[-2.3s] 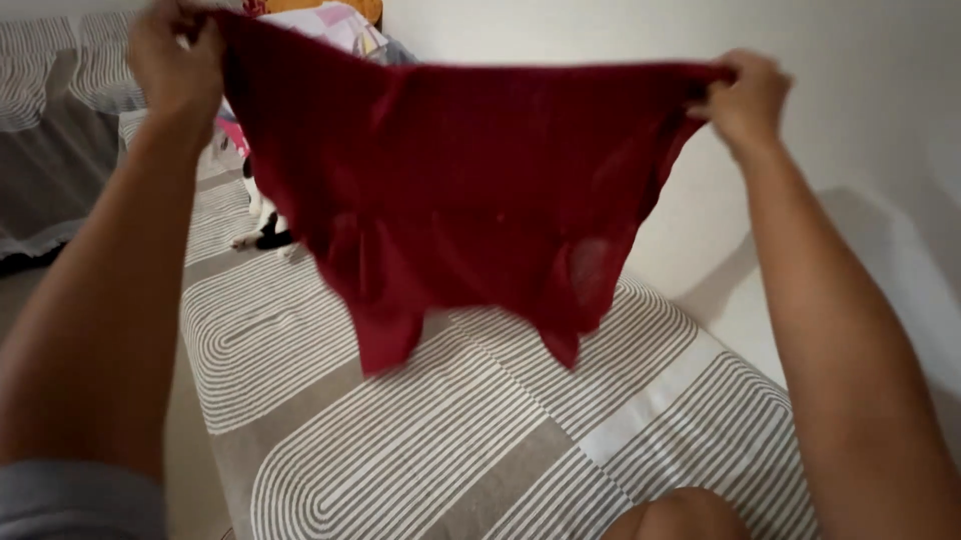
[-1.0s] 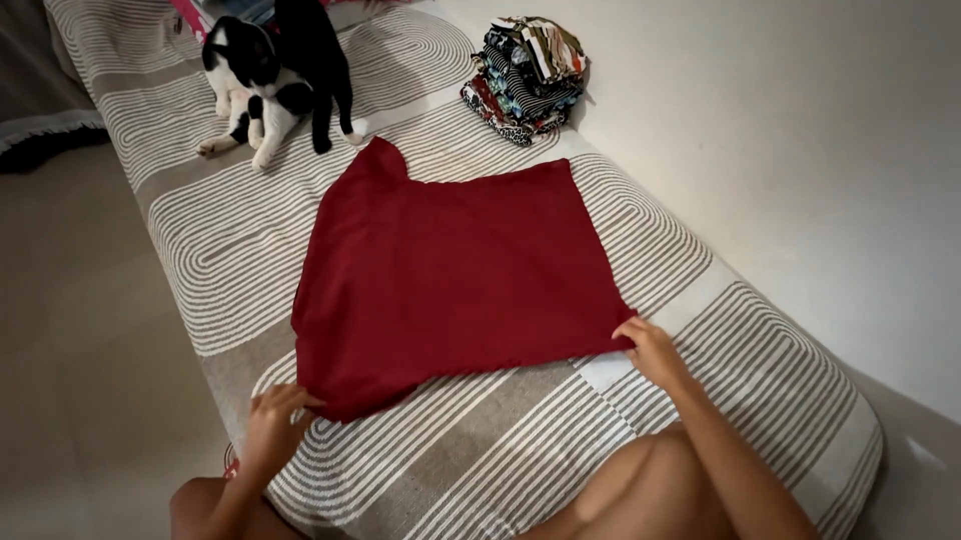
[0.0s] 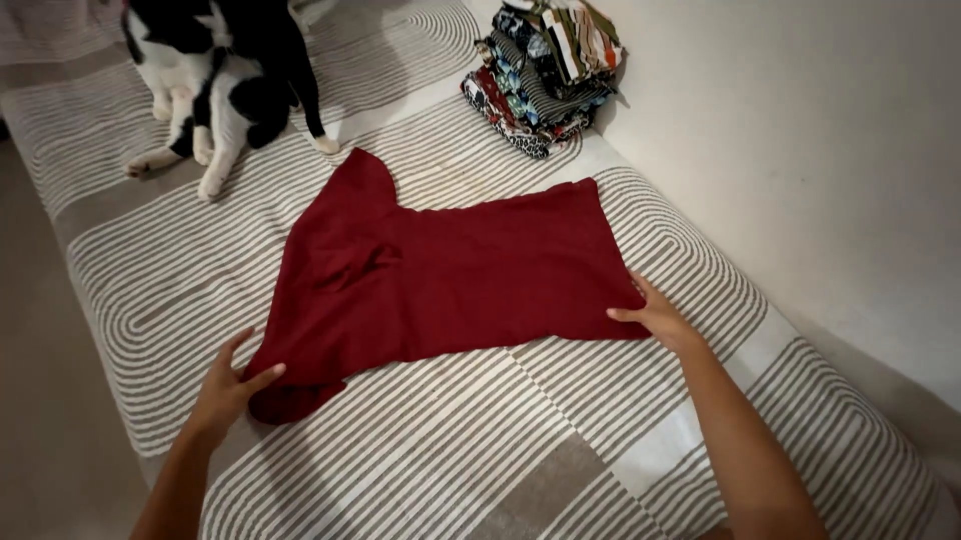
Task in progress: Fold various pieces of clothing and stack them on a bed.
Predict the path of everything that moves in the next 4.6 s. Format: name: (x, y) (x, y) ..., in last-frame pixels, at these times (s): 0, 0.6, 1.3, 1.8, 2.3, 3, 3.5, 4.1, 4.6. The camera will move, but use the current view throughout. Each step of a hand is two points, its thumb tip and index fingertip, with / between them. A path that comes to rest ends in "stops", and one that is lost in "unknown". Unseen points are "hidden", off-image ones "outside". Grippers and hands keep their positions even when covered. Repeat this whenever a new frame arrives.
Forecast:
dark red button-up shirt: (443, 280) (434, 298) (440, 361) (425, 214) (431, 369) (431, 375) (431, 358) (425, 381) (380, 385)
left hand: (281, 367)/(255, 330) outside outside outside (229, 480)/(206, 449) (227, 498)/(199, 465) (514, 427)/(508, 395) (550, 368)/(569, 384) (423, 441)/(404, 431)
right hand: (604, 314)/(630, 271) (957, 163)/outside (931, 198)/(944, 114) outside (649, 427)/(651, 388) (660, 420)/(663, 388) (628, 398)/(650, 401) (571, 436)/(559, 399) (606, 372)/(601, 354)

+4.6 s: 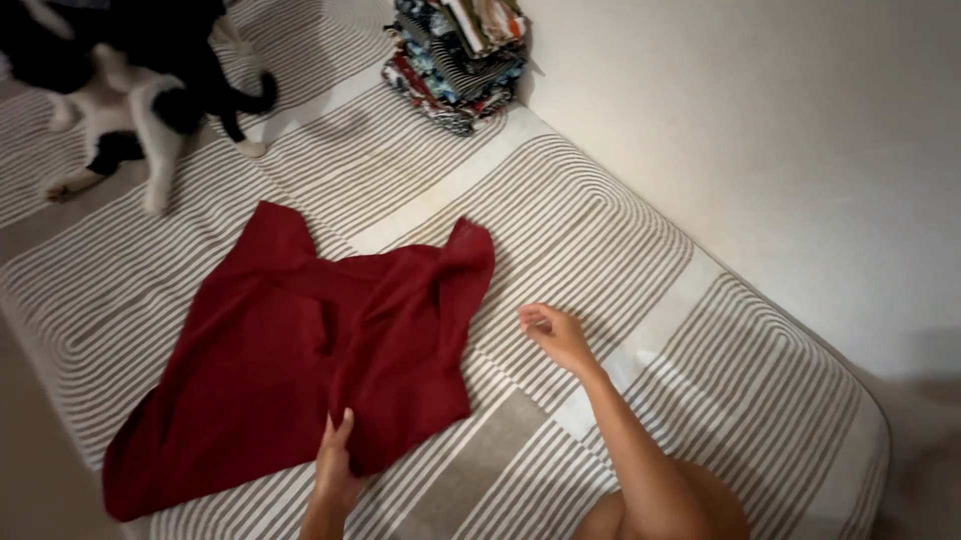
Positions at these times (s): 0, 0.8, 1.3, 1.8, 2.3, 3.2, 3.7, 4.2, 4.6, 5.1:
dark red button-up shirt: (308, 360) (310, 359) (303, 348) (289, 347) (293, 352) (314, 351) (293, 359) (296, 356) (294, 351) (348, 348)
left hand: (349, 406)/(341, 402) (358, 411)/(361, 397) (374, 352)/(337, 319) (436, 227)/(433, 214) (462, 206)/(455, 191) (417, 240)/(413, 225) (418, 265)/(406, 258) (425, 270)/(415, 259) (444, 228)/(439, 217) (515, 229)/(522, 217)
right hand: (524, 326)/(521, 311) (489, 240)/(494, 231) (475, 218)/(474, 206) (460, 281)/(453, 208) (519, 333)/(518, 329) (552, 328)/(563, 308) (370, 472)/(359, 434) (349, 422)/(361, 404) (469, 370)/(476, 360) (579, 393)/(578, 386)

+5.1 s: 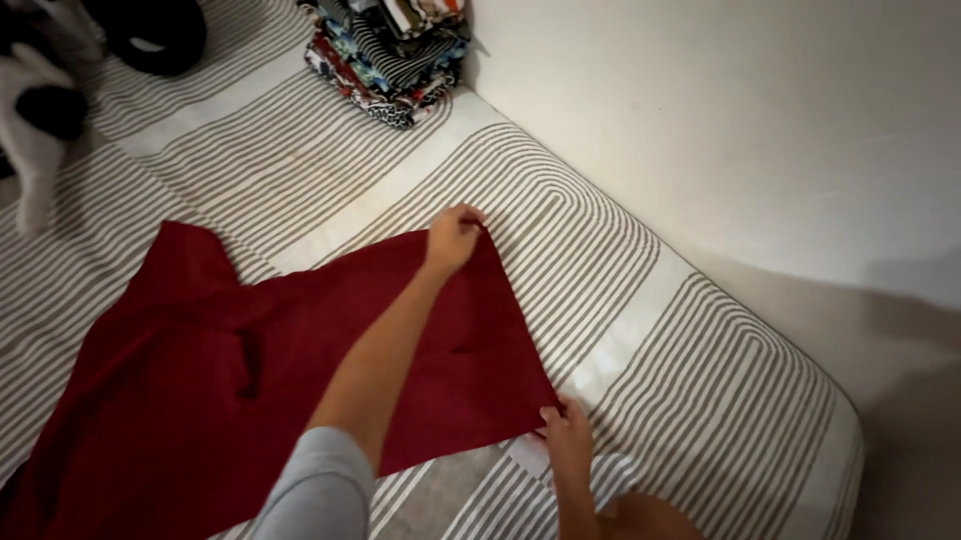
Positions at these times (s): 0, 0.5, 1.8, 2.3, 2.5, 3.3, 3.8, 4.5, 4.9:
dark red button-up shirt: (285, 375) (284, 371) (258, 397) (258, 397) (258, 397) (253, 367) (250, 387) (272, 391) (273, 385)
left hand: (473, 228)/(480, 215) (472, 233)/(473, 224) (99, 529)/(69, 488) outside outside (86, 396)/(171, 394) (144, 421)/(139, 400) (164, 483)/(135, 439) (150, 495)/(130, 457)
right hand: (547, 405)/(546, 395) (544, 405)/(556, 403) (422, 428)/(414, 386) (460, 367)/(479, 329) (377, 364)/(374, 330) (195, 367)/(197, 347) (215, 449)/(202, 418) (223, 443)/(227, 417) (239, 460)/(232, 414)

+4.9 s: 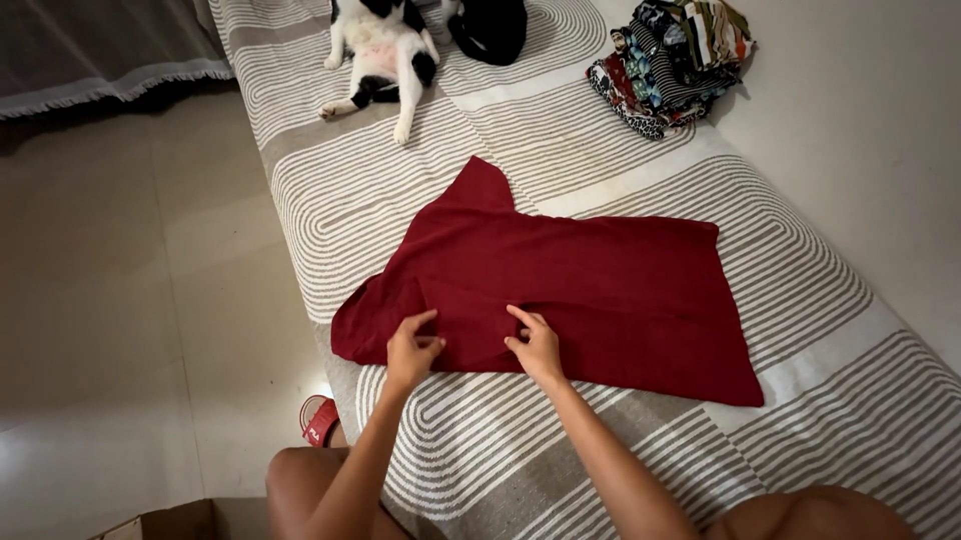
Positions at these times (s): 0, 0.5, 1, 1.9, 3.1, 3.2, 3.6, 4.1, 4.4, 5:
dark red button-up shirt: (544, 293) (544, 286) (544, 286) (553, 303) (543, 332) (541, 329) (546, 325) (546, 319) stops
left hand: (442, 340)/(433, 311) (478, 326)/(462, 292) (475, 238)/(459, 206) (456, 173)/(456, 168) (404, 375)/(418, 354) (378, 334)/(384, 313) (369, 284)/(364, 278) (379, 281)/(374, 267) (416, 312)/(418, 296) (445, 376)/(446, 358)
right hand: (506, 338)/(508, 304) (486, 340)/(494, 307) (598, 257)/(603, 225) (701, 235)/(705, 227) (754, 362)/(738, 335) (759, 342)/(760, 324) (704, 306)/(735, 302) (596, 323)/(591, 310) (483, 364)/(469, 351) (504, 357)/(499, 354)

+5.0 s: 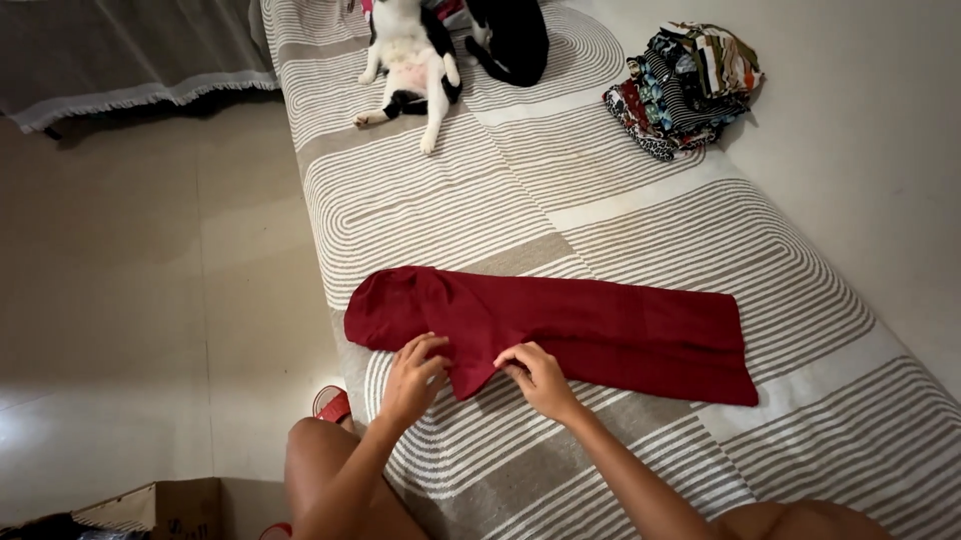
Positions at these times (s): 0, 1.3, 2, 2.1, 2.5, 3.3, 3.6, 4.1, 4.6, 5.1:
left hand: (446, 380)/(449, 362) (449, 313)/(455, 283) (447, 318)/(453, 298) (448, 324)/(457, 307) (450, 323)/(458, 301) (447, 315)/(444, 280) (451, 329)/(445, 289) (472, 321)/(457, 292) (452, 323)/(434, 289) (415, 318)/(402, 288)
right hand: (504, 365)/(499, 361) (494, 309)/(485, 268) (498, 309)/(506, 304) (498, 317)/(511, 312) (502, 344)/(497, 304) (517, 301)/(518, 295) (510, 307)/(505, 304) (498, 327)/(506, 294) (555, 318)/(568, 291) (667, 344)/(684, 320)

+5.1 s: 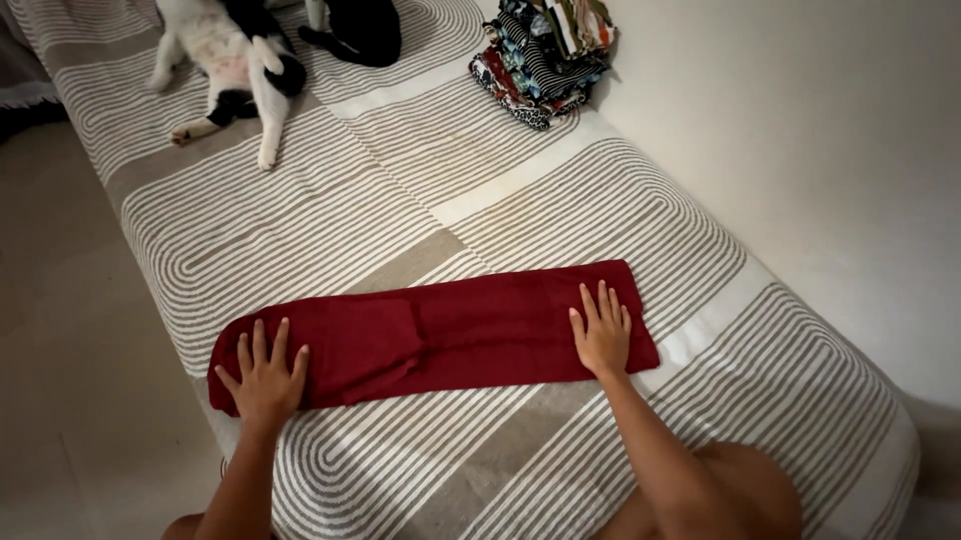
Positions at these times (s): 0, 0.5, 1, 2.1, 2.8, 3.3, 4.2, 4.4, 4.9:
dark red button-up shirt: (438, 334) (442, 335) (436, 330) (436, 338) (375, 343) (354, 344) (411, 332) (428, 336) (385, 342)
left hand: (305, 348)/(282, 318) (451, 356)/(452, 330) (451, 345)/(455, 339) (512, 362)/(517, 341) (449, 322)/(442, 301) (292, 356)/(274, 316) (418, 353)/(416, 325) (445, 337)/(442, 310) (327, 321)/(371, 299)
right hand: (572, 309)/(583, 282) (630, 320)/(630, 304) (627, 331)/(644, 323) (621, 319)/(628, 295) (540, 328)/(538, 307) (524, 337)/(519, 326) (501, 313)/(506, 310) (519, 309)/(525, 301) (413, 308)/(419, 274)

